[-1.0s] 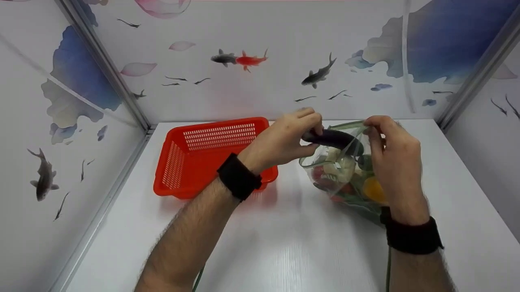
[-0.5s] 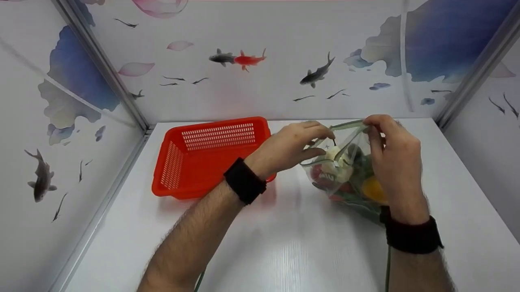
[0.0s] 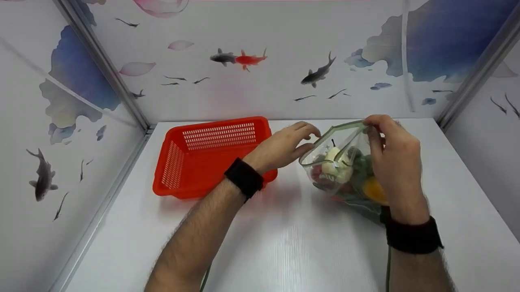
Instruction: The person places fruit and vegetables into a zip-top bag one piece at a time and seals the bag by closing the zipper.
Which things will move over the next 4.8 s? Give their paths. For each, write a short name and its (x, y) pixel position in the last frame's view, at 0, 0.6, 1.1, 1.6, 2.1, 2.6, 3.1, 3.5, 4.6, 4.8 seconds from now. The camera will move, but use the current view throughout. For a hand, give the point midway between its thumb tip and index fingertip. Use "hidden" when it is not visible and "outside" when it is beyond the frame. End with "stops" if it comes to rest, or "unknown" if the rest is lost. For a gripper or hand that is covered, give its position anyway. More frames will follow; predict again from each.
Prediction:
clear zip-top bag with green zipper: (349, 169) (348, 168) (342, 162) (321, 151) (330, 145) (334, 147) (335, 155) stops
dark purple eggplant: (352, 155) (352, 155) (345, 147) (337, 139) (329, 130) (329, 134) hidden hidden (331, 133) (330, 133)
left hand: (320, 145) (336, 134) (320, 113) (309, 96) (295, 98) (301, 106) (364, 125) (371, 132) (309, 123) (296, 120)
right hand: (371, 127) (367, 126) (366, 124) (338, 177) (381, 136) (390, 124) (380, 128) (381, 129) (405, 123) (410, 122)

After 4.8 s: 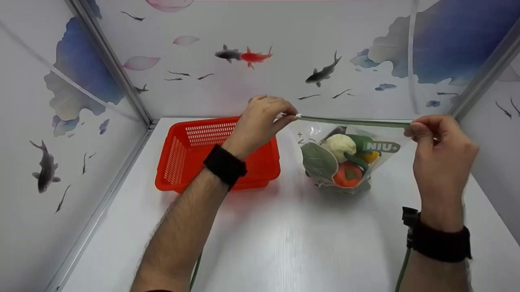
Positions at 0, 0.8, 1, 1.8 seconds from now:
clear zip-top bag with green zipper: (343, 153) (348, 178) (348, 190) (347, 175)
left hand: (300, 119) (317, 169) (330, 187) (333, 178)
right hand: (416, 124) (379, 148) (366, 169) (350, 179)

